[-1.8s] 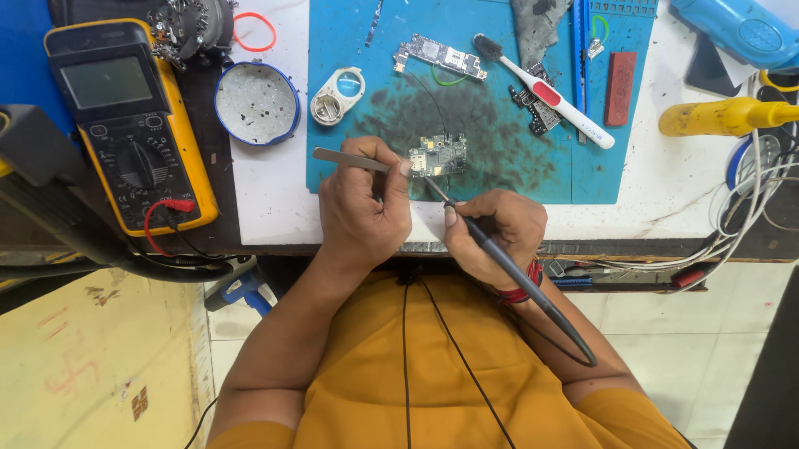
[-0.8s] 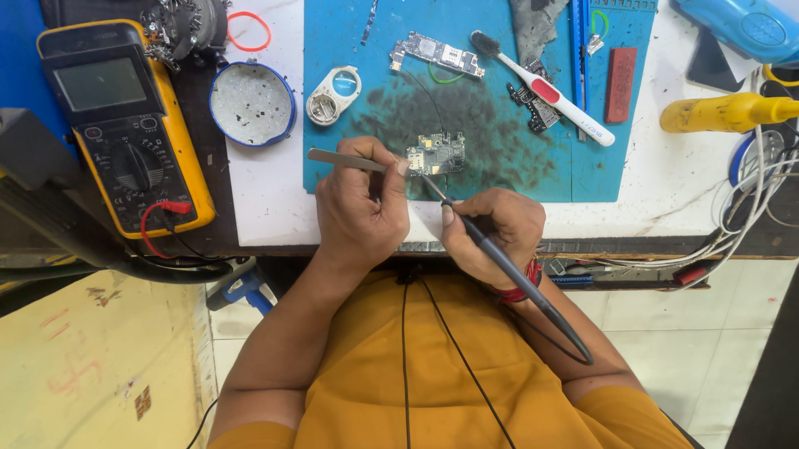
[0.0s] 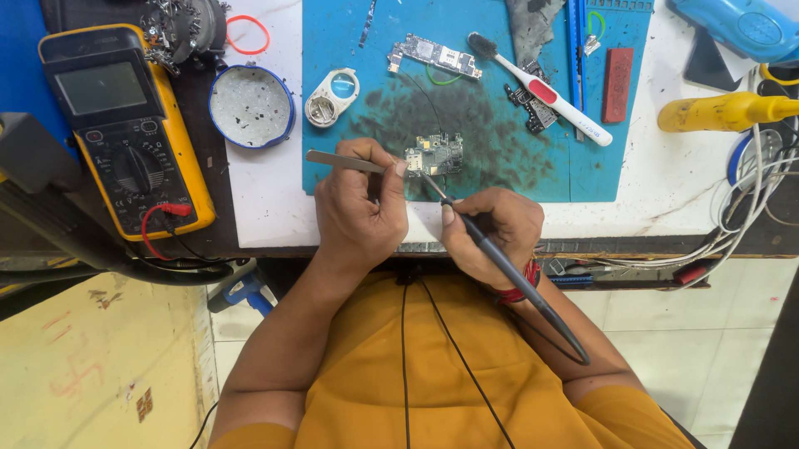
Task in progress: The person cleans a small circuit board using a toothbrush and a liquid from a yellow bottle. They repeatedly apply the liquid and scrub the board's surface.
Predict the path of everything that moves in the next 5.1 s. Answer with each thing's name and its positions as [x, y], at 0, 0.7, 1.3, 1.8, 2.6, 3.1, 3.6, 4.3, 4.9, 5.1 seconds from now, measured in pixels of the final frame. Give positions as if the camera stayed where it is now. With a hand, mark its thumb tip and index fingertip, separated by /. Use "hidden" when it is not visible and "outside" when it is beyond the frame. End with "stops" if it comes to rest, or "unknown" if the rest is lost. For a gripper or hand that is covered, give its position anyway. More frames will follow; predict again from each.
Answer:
soldering iron: [492, 252] [472, 230] [506, 242] stops
right hand: [447, 206]/[462, 208] [446, 192]/[449, 172] [460, 206]/[475, 203] [456, 207]/[474, 205] stops

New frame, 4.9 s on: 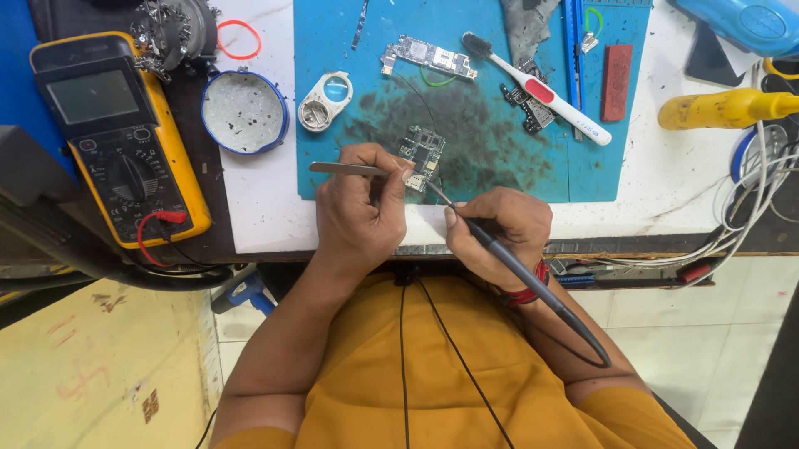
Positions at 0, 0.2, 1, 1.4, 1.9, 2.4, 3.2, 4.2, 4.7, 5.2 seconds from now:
metal tweezers: [362, 170] [362, 169] [362, 170] [362, 170] [362, 169] [362, 170] [362, 170] [362, 169] [309, 171] [306, 177]
soldering iron: [499, 251] [498, 251] [498, 251] [498, 251] [498, 250] [501, 251] [499, 251] [511, 249] [448, 216] [455, 209]
left hand: [405, 166]/[388, 164] [405, 165]/[388, 163] [404, 167]/[388, 163] [405, 166]/[388, 162] [405, 166]/[388, 162] [405, 166]/[388, 162] [405, 167]/[388, 162] [405, 165]/[389, 163] [359, 163]/[331, 156] [357, 167]/[326, 159]
right hand: [449, 212]/[467, 212] [450, 212]/[466, 212] [451, 213]/[466, 212] [451, 212]/[466, 211] [452, 211]/[467, 211] [453, 211]/[468, 212] [452, 213]/[467, 212] [462, 203]/[474, 199] [436, 208]/[420, 161] [410, 190]/[432, 142]

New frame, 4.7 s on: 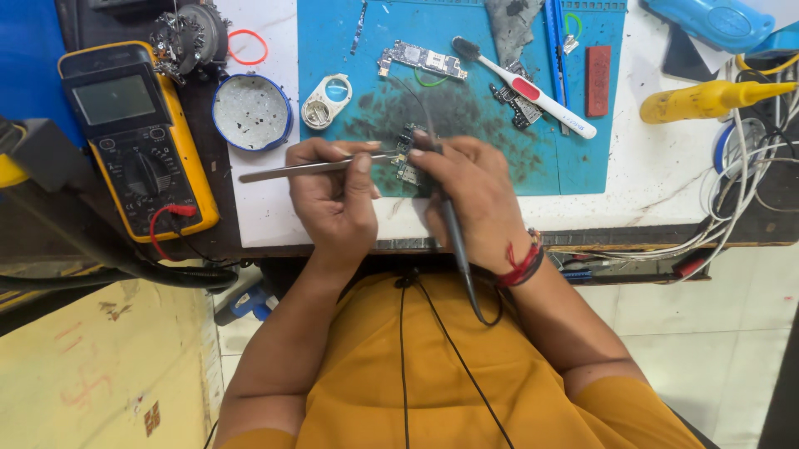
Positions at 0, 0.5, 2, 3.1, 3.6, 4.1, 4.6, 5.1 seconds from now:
small green circuit board: [413, 155] [425, 167] [501, 38] [501, 38] [501, 38] [501, 38] [501, 38] [482, 29]
metal tweezers: [318, 167] [316, 172] [372, 182] [344, 178] [316, 272] [382, 212] [466, 159] [571, 63]
soldering iron: [446, 206] [452, 203] [495, 238] [567, 239] [374, 9] outside outside outside
left hand: [364, 159]/[338, 153] [361, 163]/[334, 155] [410, 178]/[396, 174] [391, 173]/[370, 165] [357, 260]/[340, 253] [424, 208]/[413, 190] [469, 195]/[464, 164] [452, 139]/[434, 81]
right hand: [435, 201]/[418, 155] [411, 185]/[428, 137] [454, 212]/[469, 211] [497, 187]/[511, 188] unknown

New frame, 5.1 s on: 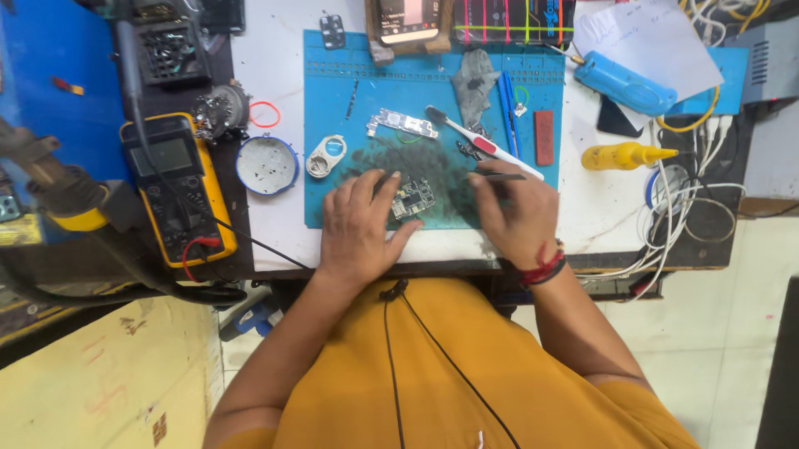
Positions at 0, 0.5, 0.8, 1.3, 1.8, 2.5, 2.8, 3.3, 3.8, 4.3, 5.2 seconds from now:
small green circuit board: [413, 198] [411, 181] [407, 170] [405, 170] [405, 173] [402, 179] [398, 175] stops
metal tweezers: [499, 176] [471, 203] [476, 203] [471, 202] [470, 205] [479, 205] [475, 210] stops
left hand: [414, 223]/[398, 181] [411, 207]/[400, 164] [414, 205]/[405, 167] [416, 209]/[404, 173] [416, 209]/[405, 173] [420, 210]/[406, 171] [413, 210]/[406, 189] [413, 210]/[405, 194] stops
right hand: [484, 179]/[489, 171] [444, 194]/[448, 183] [448, 191]/[453, 184] [444, 192]/[449, 183] [443, 192]/[447, 183] [451, 194]/[455, 186] [446, 199]/[452, 193] stops

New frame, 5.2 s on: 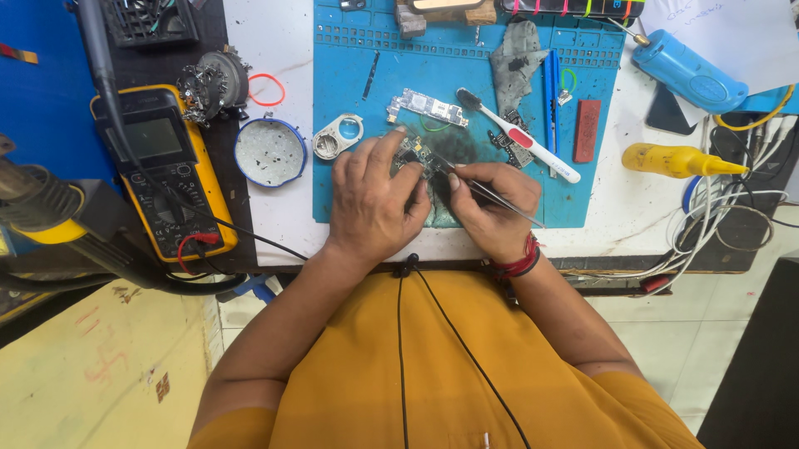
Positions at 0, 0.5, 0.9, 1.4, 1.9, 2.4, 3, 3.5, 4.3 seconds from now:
metal tweezers: [487, 192] [488, 192] [488, 193] [493, 191] [496, 191] [495, 191] [512, 178] [499, 179] [499, 185]
right hand: [458, 177]/[463, 169] [458, 178]/[463, 169] [459, 177]/[464, 171] [462, 176]/[469, 172] [464, 175]/[473, 172] [465, 173]/[474, 170] [488, 164]/[491, 154] [473, 169]/[482, 174] [472, 174]/[480, 178]

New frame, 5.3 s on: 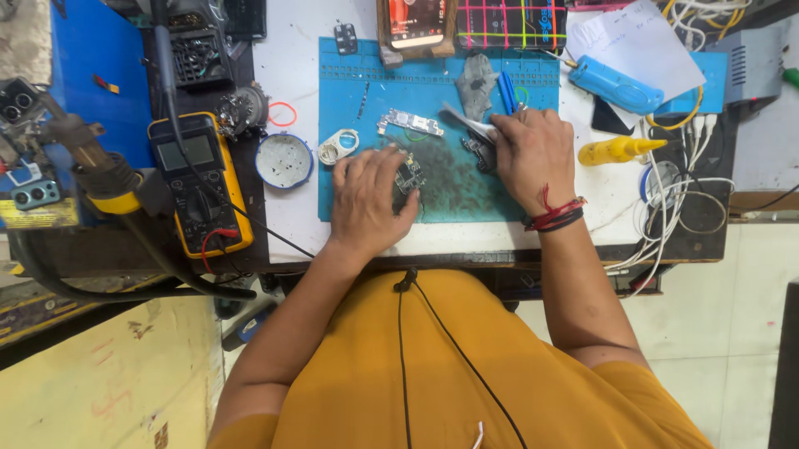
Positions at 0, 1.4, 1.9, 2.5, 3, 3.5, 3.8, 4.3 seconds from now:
white and red toothbrush: [498, 140] [484, 182] [492, 166] [482, 175] [482, 210] [481, 187] stops
right hand: [496, 133]/[493, 124] [456, 187]/[440, 177] [450, 180]/[430, 167] [449, 187]/[429, 179] [458, 199]/[444, 189] [456, 185]/[437, 167] [447, 193]/[427, 177] [440, 188]/[422, 175]

